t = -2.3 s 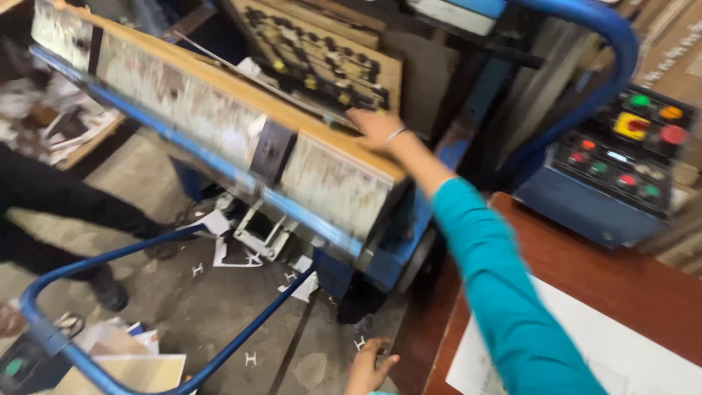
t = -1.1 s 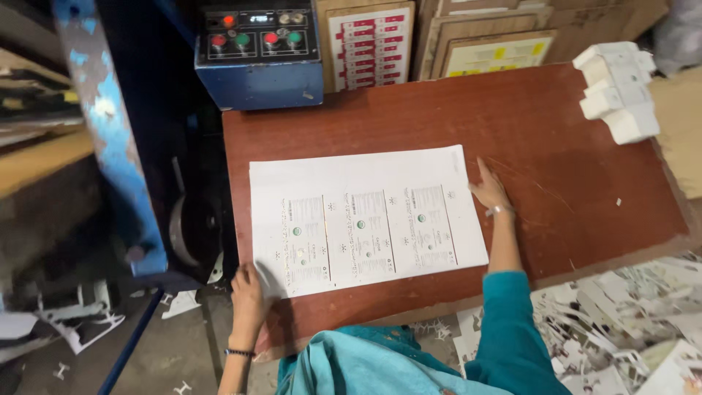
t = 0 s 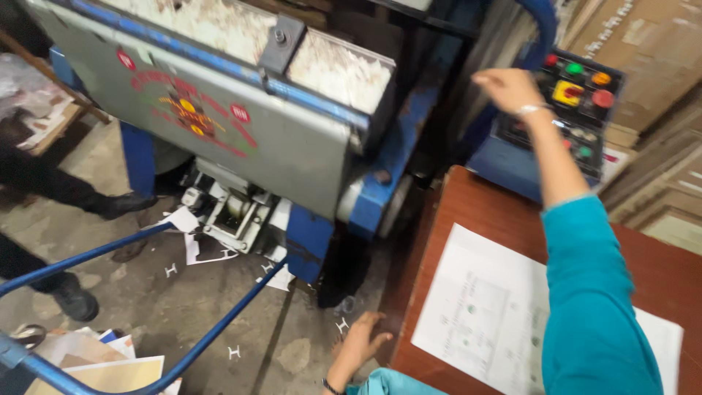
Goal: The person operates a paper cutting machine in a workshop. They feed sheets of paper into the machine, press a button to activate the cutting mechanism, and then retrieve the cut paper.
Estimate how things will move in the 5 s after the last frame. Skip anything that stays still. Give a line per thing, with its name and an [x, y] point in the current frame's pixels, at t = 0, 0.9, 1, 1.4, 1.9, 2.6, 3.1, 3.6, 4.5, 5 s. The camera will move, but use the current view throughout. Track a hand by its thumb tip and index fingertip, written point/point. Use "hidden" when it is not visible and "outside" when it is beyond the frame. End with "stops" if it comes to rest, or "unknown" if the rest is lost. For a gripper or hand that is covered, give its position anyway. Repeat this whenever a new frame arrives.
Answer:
stack of printed white sheets: [532, 324] [530, 330] [553, 355] [544, 360] [520, 341] [540, 360] [545, 361] stops
left hand: [388, 335]/[382, 315] [343, 294]/[382, 301] [405, 312]/[416, 300] [442, 317]/[433, 290] [398, 359]/[409, 328] [399, 359]/[418, 329] [419, 362]/[416, 324] [428, 334]/[417, 324] [409, 313]/[388, 294] [229, 253]/[176, 256]

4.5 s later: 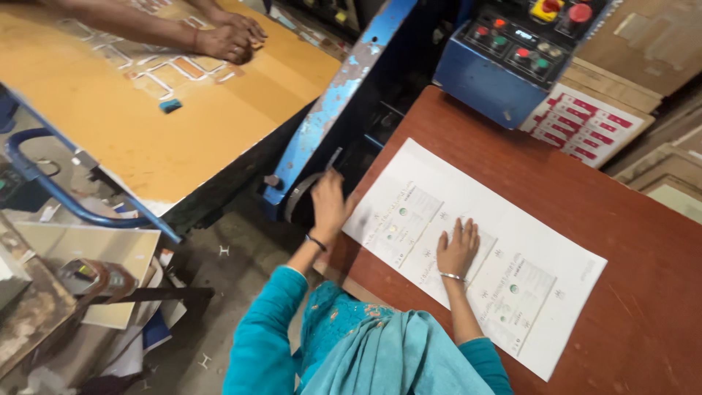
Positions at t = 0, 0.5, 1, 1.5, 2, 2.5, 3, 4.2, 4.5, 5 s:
small teal rubber block: [170, 106] [170, 106] [170, 106] [170, 106] [170, 101] [168, 101] [163, 103] [155, 92] [154, 95] [150, 94]
left hand: [356, 196]/[339, 176] [214, 129]/[170, 124] [223, 120]/[182, 105] [223, 120]/[185, 104] [176, 107]/[163, 100] [171, 111]/[160, 101] [172, 120]/[155, 101] [167, 107]/[164, 105] [165, 108]/[161, 109] [164, 117]/[160, 103]

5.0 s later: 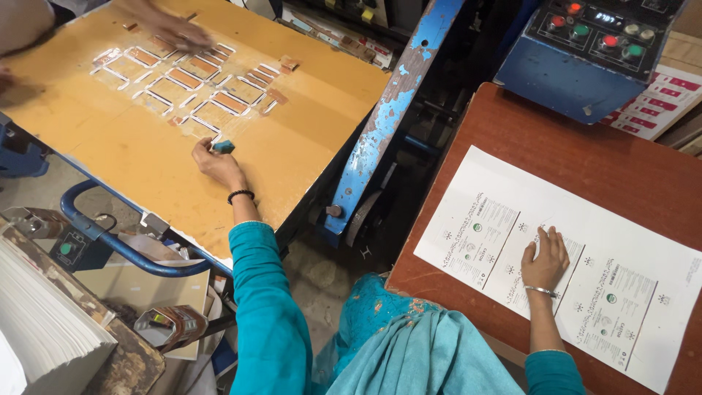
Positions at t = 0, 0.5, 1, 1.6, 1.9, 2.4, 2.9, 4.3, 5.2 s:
left hand: [215, 156]/[210, 142] [234, 145]/[209, 148] [272, 140]/[262, 138] [470, 250]/[451, 219] [466, 254]/[454, 227] [454, 236]/[433, 217] stops
right hand: [533, 241]/[540, 227] [533, 238]/[540, 223] [533, 238]/[540, 223] [532, 238]/[539, 223] [533, 237]/[540, 223] [529, 238]/[537, 223] [531, 237]/[538, 222] [540, 269]/[542, 253] [541, 269]/[539, 255]

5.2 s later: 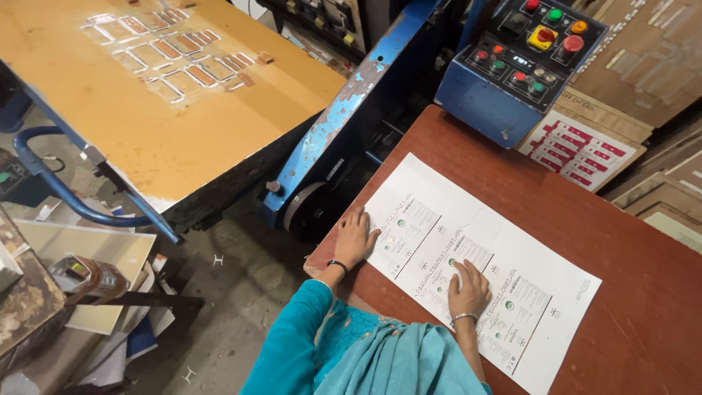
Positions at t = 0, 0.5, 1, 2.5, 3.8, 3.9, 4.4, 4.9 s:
right hand: [455, 277]/[455, 265] [460, 275]/[459, 263] [461, 275]/[460, 263] [464, 274]/[461, 264] [470, 275]/[463, 263] stops

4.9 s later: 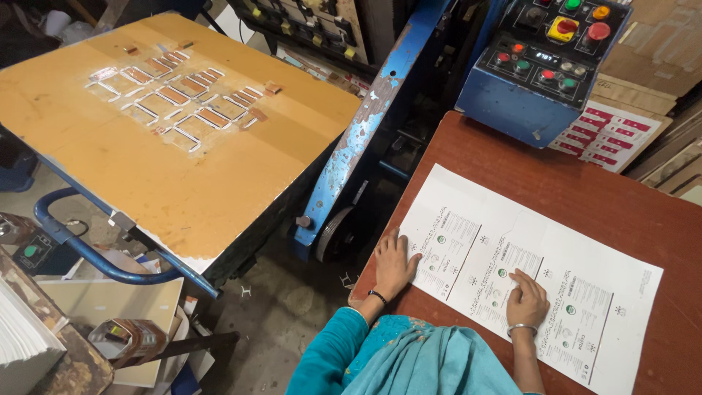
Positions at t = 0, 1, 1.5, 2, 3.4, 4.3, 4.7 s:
stack of printed white sheets: [524, 274] [524, 274] [514, 279] [514, 284] [522, 236] [523, 256] [521, 256]
left hand: [419, 256]/[403, 238] [404, 236]/[386, 227] [393, 232]/[383, 231] [395, 237]/[386, 237] [422, 202]/[403, 184] [478, 244]/[463, 213] [487, 268]/[489, 240]

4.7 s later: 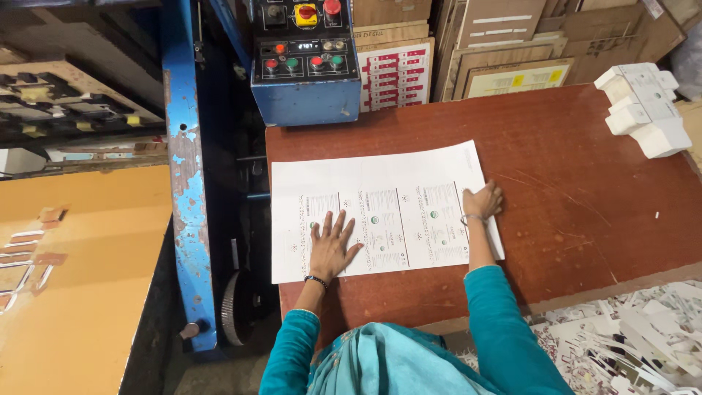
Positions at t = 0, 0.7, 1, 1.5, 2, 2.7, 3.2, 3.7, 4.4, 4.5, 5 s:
left hand: [362, 244]/[351, 219] [361, 242]/[351, 217] [362, 242]/[351, 217] [359, 242]/[348, 217] [355, 240]/[342, 216] [343, 236]/[332, 221] stops
right hand: [465, 190]/[486, 178] [429, 198]/[449, 174] [395, 220]/[420, 187] [408, 214]/[423, 193] [418, 217]/[427, 199] stops

